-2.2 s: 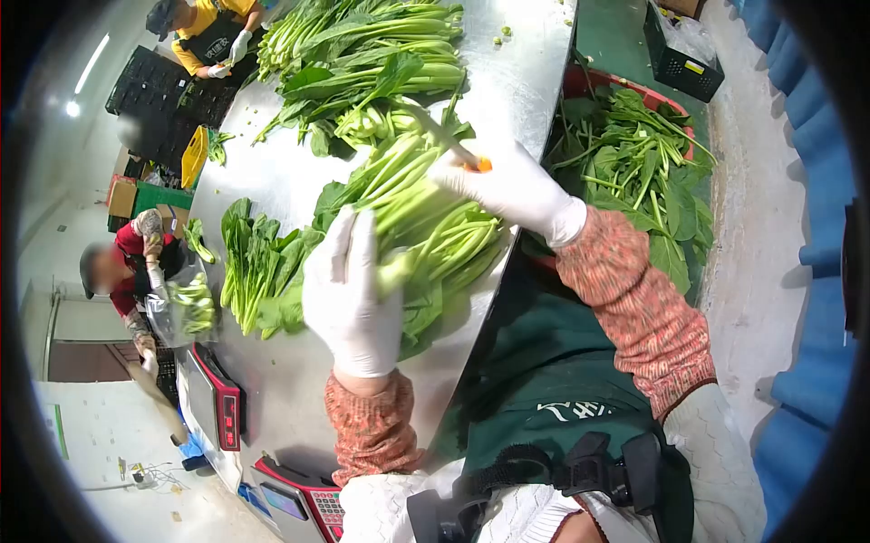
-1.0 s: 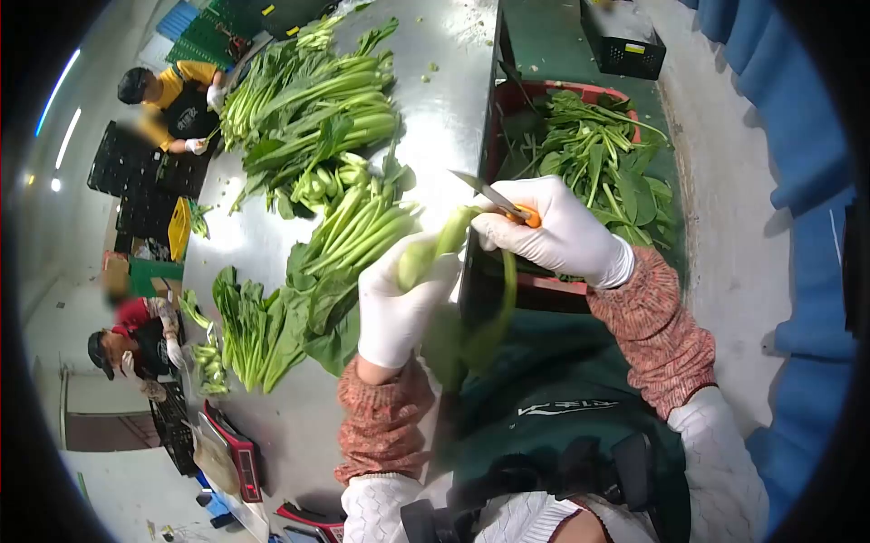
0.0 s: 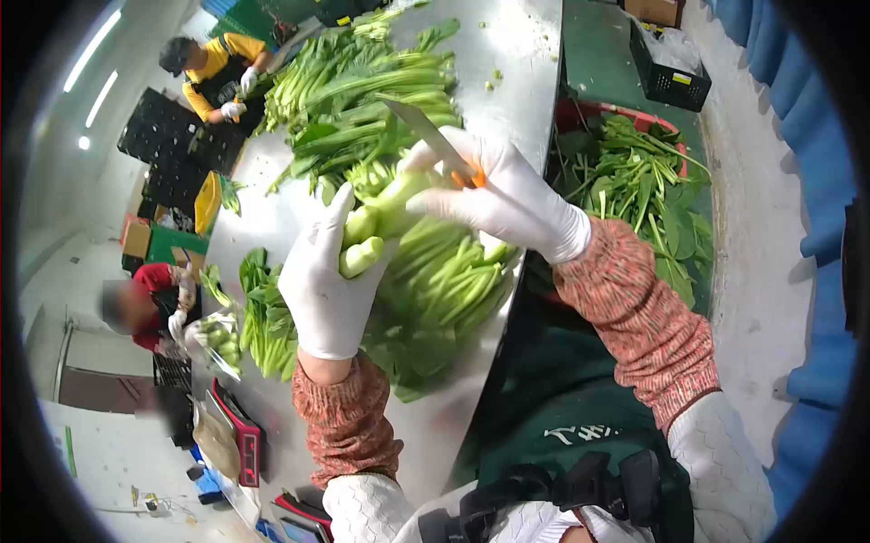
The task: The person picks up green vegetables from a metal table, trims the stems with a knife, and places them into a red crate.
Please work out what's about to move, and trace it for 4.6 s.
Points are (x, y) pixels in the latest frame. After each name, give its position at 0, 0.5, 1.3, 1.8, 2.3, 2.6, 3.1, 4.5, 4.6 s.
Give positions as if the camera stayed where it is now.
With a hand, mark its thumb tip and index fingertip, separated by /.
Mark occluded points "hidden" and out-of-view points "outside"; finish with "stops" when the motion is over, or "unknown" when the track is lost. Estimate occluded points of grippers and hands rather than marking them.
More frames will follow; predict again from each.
orange-handled knife: (451, 160) (591, 111) (634, 144) (698, 101) (653, 162) (675, 142) (653, 190) (649, 236) (644, 241)
bunch of leafy greens: (387, 258) (465, 172) (550, 211) (594, 219) (536, 266) (324, 321) (292, 332) (256, 302) (253, 301)
left hand: (385, 241)/(351, 189) (476, 145)/(468, 107) (578, 186)/(580, 155) (594, 132)/(623, 133) (564, 254)/(559, 228) (230, 310)/(234, 291) (284, 363)/(305, 369) (256, 314)/(265, 306) (262, 314)/(274, 309)
right hand: (417, 207)/(420, 178) (562, 116)/(558, 95) (640, 147)/(640, 144) (669, 128)/(649, 102) (622, 176)/(613, 171) (657, 150)/(656, 149) (643, 196)/(647, 182) (646, 243)/(643, 223) (642, 246)/(637, 228)

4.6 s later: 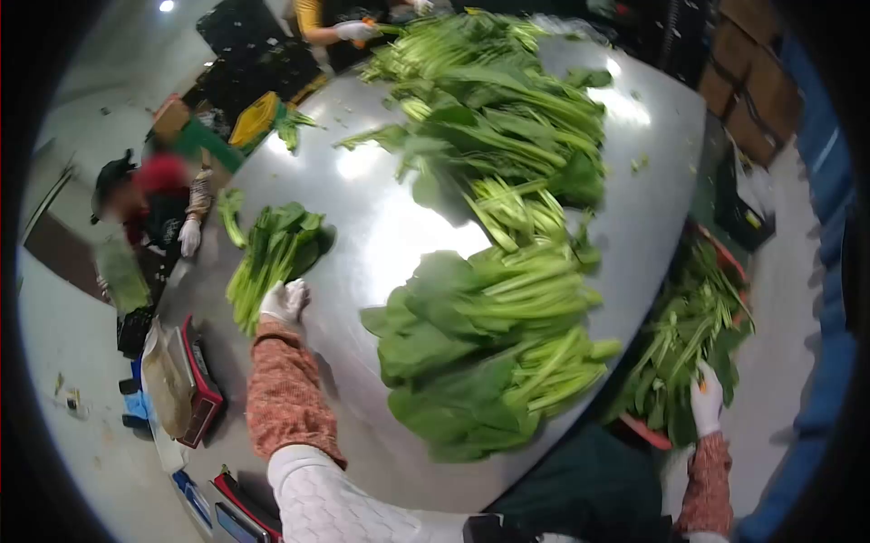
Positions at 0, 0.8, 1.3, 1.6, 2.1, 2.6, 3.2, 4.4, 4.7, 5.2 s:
orange-handled knife: (700, 379) (709, 400) (722, 389) (714, 405) (697, 414) (723, 398) (780, 383) (764, 348) (723, 363) (753, 357)
bunch of leafy greens: (276, 261) (321, 303) (321, 303) (321, 303) (321, 303) (321, 303) (321, 303) hidden hidden hidden
loose green leaf stalk: hidden (524, 259) (646, 211) (713, 317) (704, 348) hidden hidden hidden hidden hidden
bunch of leafy greens: hidden hidden hidden hidden (522, 321) (742, 341) (765, 389) (772, 331) (495, 317) (737, 337)
left hand: (278, 278)/(294, 279) (550, 270)/(552, 255) (724, 270)/(757, 250) (689, 290)/(704, 268) (570, 323)/(571, 305) (735, 345)/(762, 315) (782, 389)/(790, 363) (808, 290)/(802, 267) (574, 327)/(568, 312) (738, 330)/(757, 295)
right hand: (697, 382)/(700, 365) (705, 393)/(707, 383) (715, 379)/(717, 366) (709, 397)/(707, 385) (692, 406)/(690, 395) (716, 390)/(719, 373) (777, 377)/(789, 353) (759, 341)/(772, 323) (718, 358)/(726, 341) (749, 352)/(763, 329)

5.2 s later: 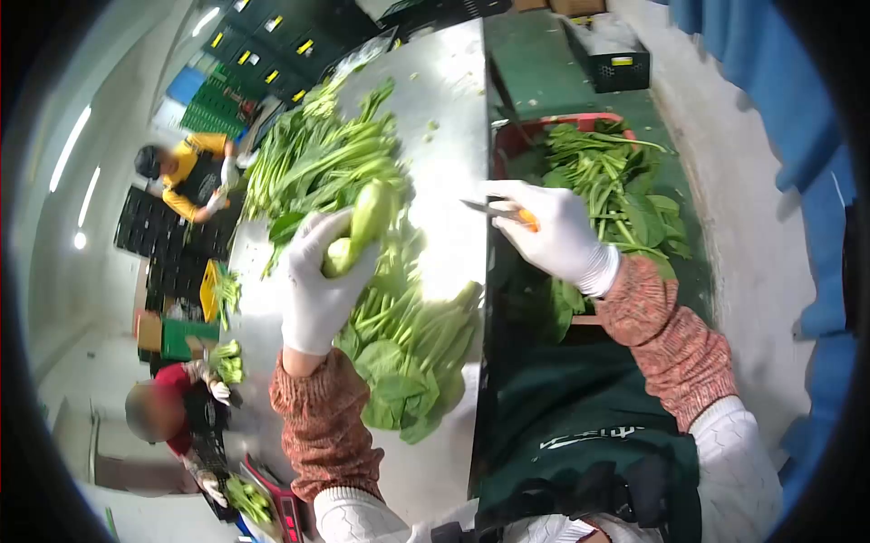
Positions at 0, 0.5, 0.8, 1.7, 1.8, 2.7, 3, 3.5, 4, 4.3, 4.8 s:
orange-handled knife: (514, 214) (569, 193) (607, 170) (549, 224) (511, 225) (441, 279) (438, 272) (413, 211) (555, 149) (525, 188) (543, 177)
bunch of leafy greens: (370, 251) (561, 239) (563, 222) (469, 322) (395, 361) (316, 390) (321, 397) (330, 360) (417, 256) (473, 239) (325, 348)
left hand: (368, 247)/(359, 216) (529, 246)/(533, 216) (537, 217)/(536, 189) (532, 286)/(509, 226) (443, 345)/(425, 301) (333, 376)/(307, 369) (338, 386)/(313, 377) (353, 337)/(328, 325) (423, 233)/(407, 221) (476, 229)/(462, 206) (215, 341)/(221, 304)
right hand: (506, 214)/(492, 188) (584, 192)/(562, 154) (599, 165)/(597, 159) (513, 246)/(499, 241) (476, 237)/(465, 236) (421, 290)/(428, 292) (423, 286)/(425, 276) (375, 230)/(392, 223) (529, 157)/(522, 139) (519, 181)/(508, 157) (528, 189)/(523, 182)

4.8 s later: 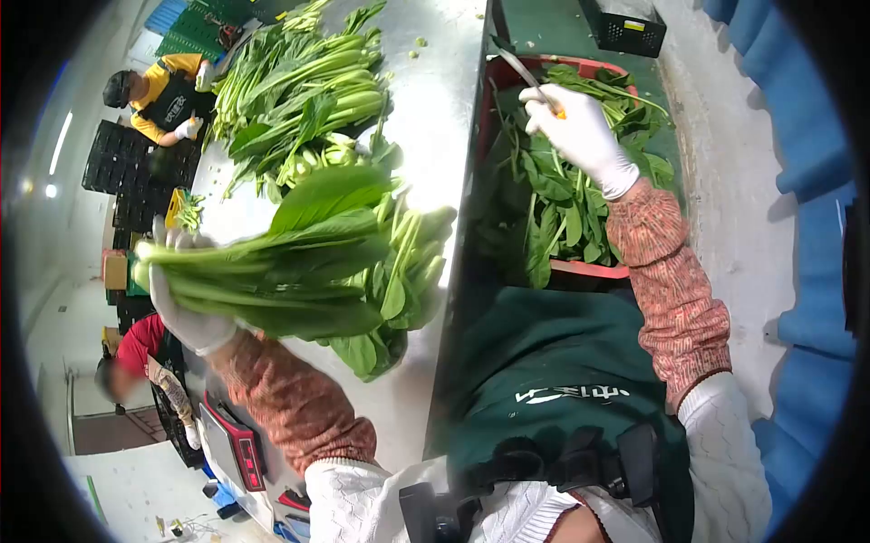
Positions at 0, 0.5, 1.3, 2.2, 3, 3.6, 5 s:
orange-handled knife: (546, 99) (412, 181) (384, 181) (494, 141) (592, 96) (426, 183) (489, 154)
bunch of leafy greens: (272, 271) (244, 365) (226, 336) (238, 321) stops
bunch of leafy greens: hidden hidden (334, 267) (411, 152) (382, 229) (318, 301) (295, 345)
left hand: (151, 268)/(161, 224) (171, 370)/(172, 349) (203, 384)/(216, 369) (407, 153)/(391, 133) (410, 204)/(410, 173) (328, 286)/(318, 273) (266, 326)/(271, 311)
right hand: (528, 108)/(522, 102) (408, 192)/(401, 181) (369, 202)/(377, 200) (475, 138)/(464, 108) (553, 94)/(554, 98) (405, 200)/(409, 191) (485, 159)/(475, 139)

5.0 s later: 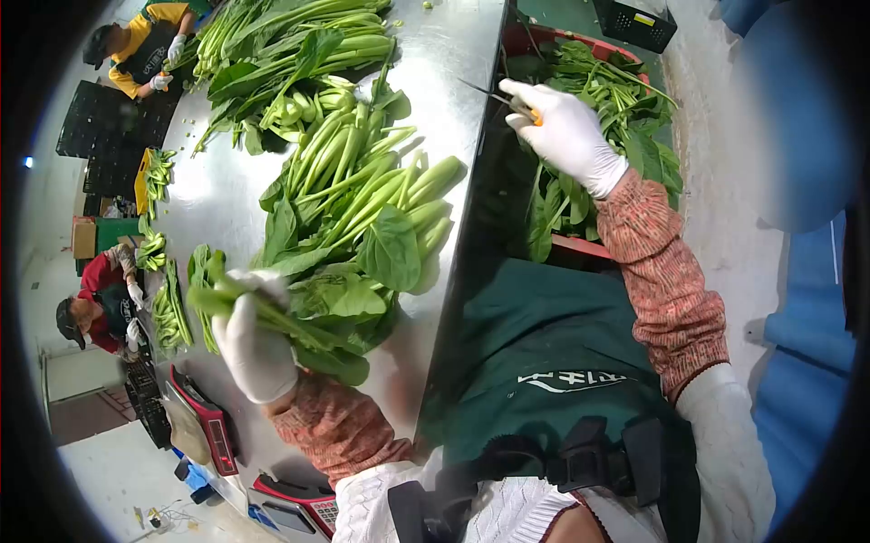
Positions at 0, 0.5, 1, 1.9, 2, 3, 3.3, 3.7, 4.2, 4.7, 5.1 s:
orange-handled knife: (522, 110) (461, 144) (500, 60) (649, 103) (627, 93) (678, 100) (515, 108) (457, 100) (588, 121) (630, 111) (703, 85)
bunch of leafy greens: (279, 323) (245, 380) (233, 344) (699, 74) (690, 76) (486, 126) (380, 194) (306, 242) (560, 75) (695, 111) (701, 97)
left hand: (242, 298)/(248, 279) (200, 350)/(205, 344) (222, 289)/(218, 282) (597, 90)/(593, 40) (597, 92)/(595, 48) (392, 60)/(398, 57) (264, 169)/(276, 148) (278, 200)/(280, 189) (534, 81)/(522, 57) (617, 118)/(612, 97) (609, 106)/(602, 88)
right hand: (518, 115)/(508, 91) (431, 173)/(431, 159) (454, 32)/(451, 41) (647, 96)/(651, 56) (635, 89)/(631, 70) (665, 89)/(694, 68) (495, 104)/(500, 106) (436, 111)/(437, 114) (552, 127)/(529, 140) (632, 112)/(626, 105) (682, 92)/(679, 83)

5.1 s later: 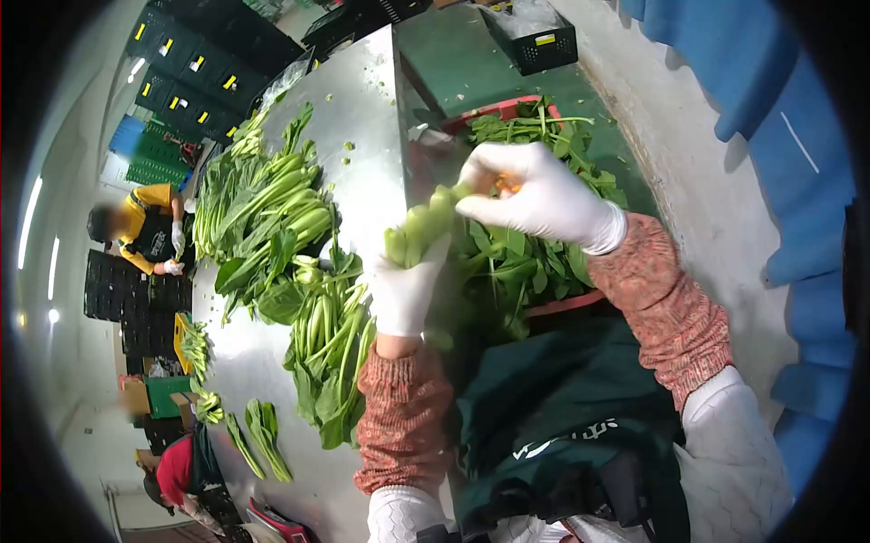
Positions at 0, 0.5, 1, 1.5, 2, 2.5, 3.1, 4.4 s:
orange-handled knife: (492, 176) (478, 191) (485, 204) (543, 186) (551, 237) (561, 265) (538, 282) (489, 273)
bunch of leafy greens: (432, 244) (440, 301) (419, 280) (390, 320) (318, 390) (268, 436) (253, 442) hidden
left hand: (444, 238)/(434, 227) (438, 261)/(438, 232) (447, 261)/(431, 243) (398, 272)/(388, 250) (251, 385)/(250, 368) (250, 462)/(259, 457) (284, 382)/(274, 371) (223, 338)/(217, 321)
right hand: (466, 209)/(471, 194) (445, 236)/(433, 222) (451, 229)/(446, 209) (529, 188)/(535, 185) (539, 241)/(546, 246) (549, 268)/(555, 276) (526, 287)/(528, 289) (469, 281)/(465, 278)

